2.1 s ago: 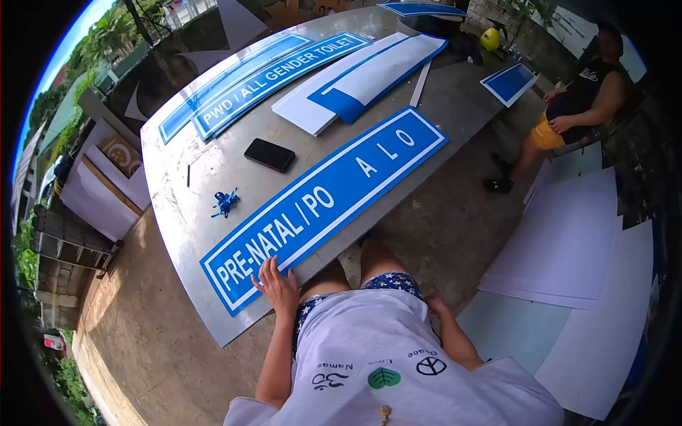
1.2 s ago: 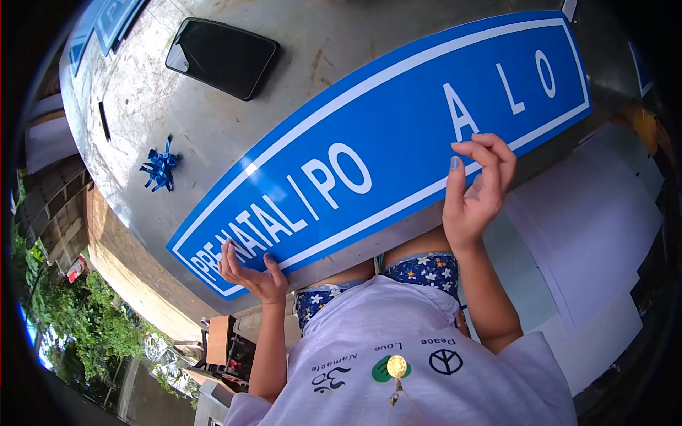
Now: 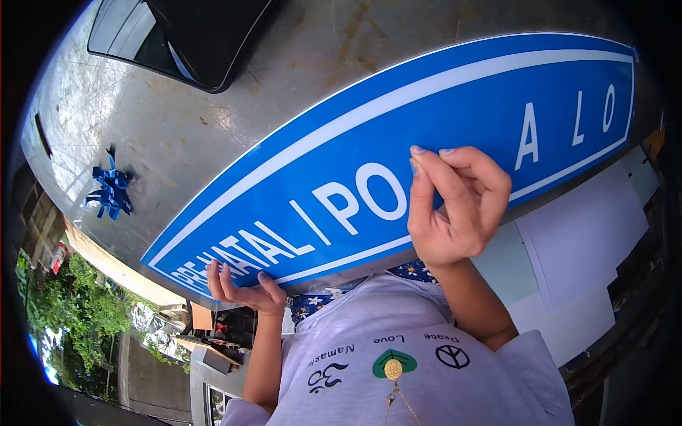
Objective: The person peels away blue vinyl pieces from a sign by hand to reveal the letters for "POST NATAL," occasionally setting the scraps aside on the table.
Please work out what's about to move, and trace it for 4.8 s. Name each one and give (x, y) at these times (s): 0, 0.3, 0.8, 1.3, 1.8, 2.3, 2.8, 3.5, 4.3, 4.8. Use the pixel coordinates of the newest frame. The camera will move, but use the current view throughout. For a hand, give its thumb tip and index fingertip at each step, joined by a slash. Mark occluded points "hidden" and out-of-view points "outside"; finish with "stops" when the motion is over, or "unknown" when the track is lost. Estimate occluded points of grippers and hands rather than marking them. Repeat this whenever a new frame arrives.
right hand: (420, 156)/(420, 147) (413, 157)/(422, 144) (421, 152)/(419, 143) (412, 150)/(423, 137) (416, 155)/(425, 146) (416, 146)/(419, 139) (416, 156)/(418, 146) (418, 148)/(426, 148) (412, 136)/(414, 126) (423, 140)/(428, 138)

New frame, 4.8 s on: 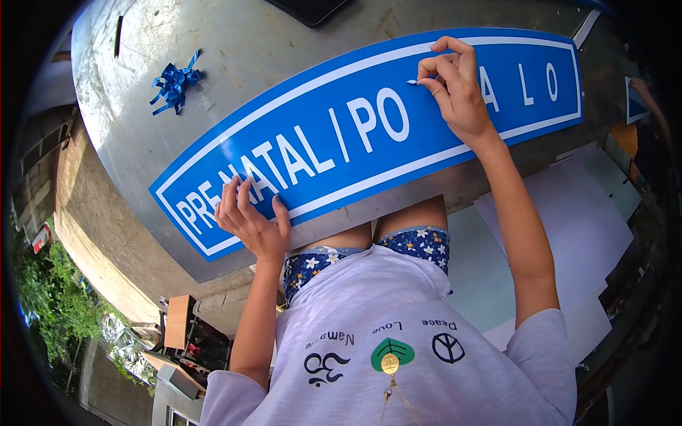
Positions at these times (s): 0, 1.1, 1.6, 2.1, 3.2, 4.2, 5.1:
left hand: (273, 198)/(248, 178) (397, 97)/(398, 82) (407, 85)/(413, 80) (405, 80)/(410, 78) (414, 90)/(418, 82) (414, 86)/(414, 80) (370, 69)/(384, 63)
right hand: (418, 78)/(421, 74) (419, 83)/(420, 81) (423, 136)/(428, 118) (428, 95)/(433, 89) (432, 100)/(438, 89) (432, 95)/(437, 92) (445, 95)/(436, 89)

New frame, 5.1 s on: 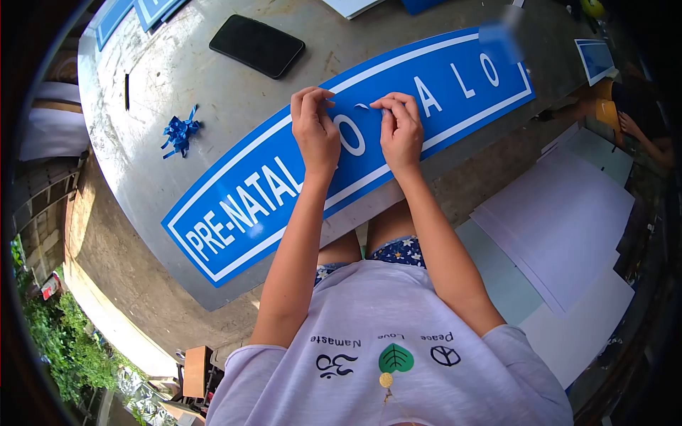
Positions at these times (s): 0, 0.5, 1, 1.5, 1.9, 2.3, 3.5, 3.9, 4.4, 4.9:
blue vinyl letter S cutout: (363, 106) (362, 107) (364, 108) (365, 115) (373, 123) (382, 127) (379, 132) (380, 125) (375, 109) (419, 102)
right hand: (386, 108)/(378, 105) (369, 112)/(371, 109) (365, 105)/(371, 108) (372, 112)/(372, 114) (388, 117)/(379, 116) (400, 123)/(388, 121) (385, 122)/(382, 125) (388, 107)/(382, 112) (385, 90)/(380, 97) (452, 83)/(438, 85)

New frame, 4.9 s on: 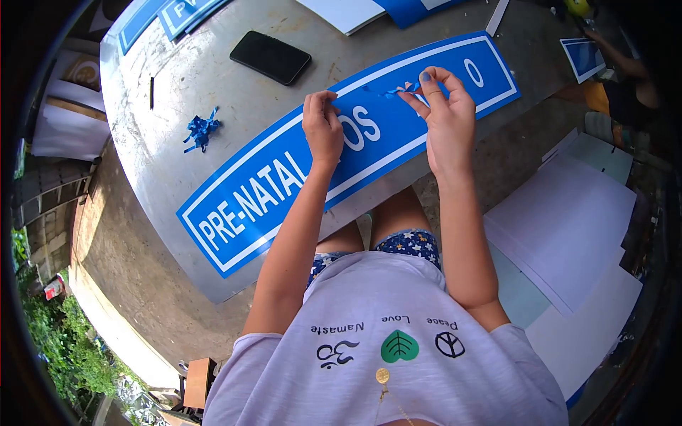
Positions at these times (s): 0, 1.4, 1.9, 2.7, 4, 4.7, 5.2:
blue vinyl letter S cutout: (400, 91) (331, 146) (190, 126) (195, 128) hidden hidden hidden
left hand: (327, 101)/(333, 97) (333, 160)/(321, 154) (198, 126)/(195, 129) (213, 133)/(188, 131) (192, 158)/(157, 164) (298, 214)/(281, 195) (343, 199)/(339, 171)
right hand: (423, 72)/(414, 77) (459, 215)/(457, 194) (485, 241)/(486, 241) (461, 250)/(467, 246) (454, 251)/(457, 249) (436, 256)/(437, 255) (402, 260)/(405, 257)

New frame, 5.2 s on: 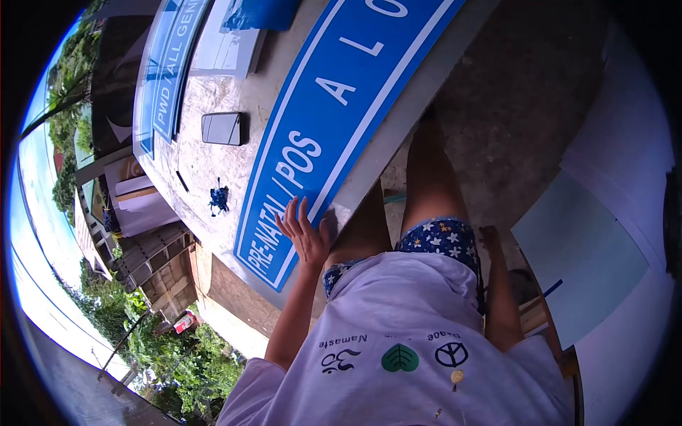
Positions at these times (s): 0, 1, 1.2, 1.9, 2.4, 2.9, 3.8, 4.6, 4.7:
left hand: (323, 217)/(303, 198) (283, 258)/(267, 249) (282, 256)/(268, 248) unknown
right hand: (474, 233)/(477, 228) (308, 113)/(300, 108) stops

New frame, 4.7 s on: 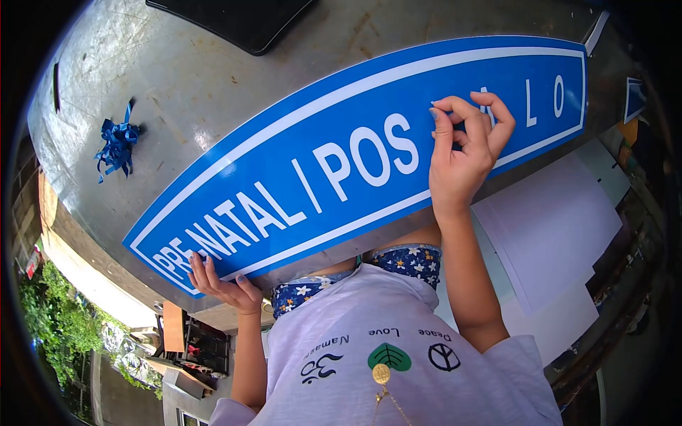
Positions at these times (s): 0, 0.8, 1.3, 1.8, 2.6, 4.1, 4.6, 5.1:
blue vinyl letter T cutout: hidden (433, 106) (429, 106) (428, 110) (430, 115) (444, 149) (469, 170) (480, 264)
right hand: (437, 108)/(438, 103) (439, 103)/(434, 100) (429, 99)/(434, 101) (426, 108)/(433, 110) (413, 125)/(432, 113) (454, 140)/(451, 140) (478, 164)/(478, 160) (480, 268)/(508, 242)

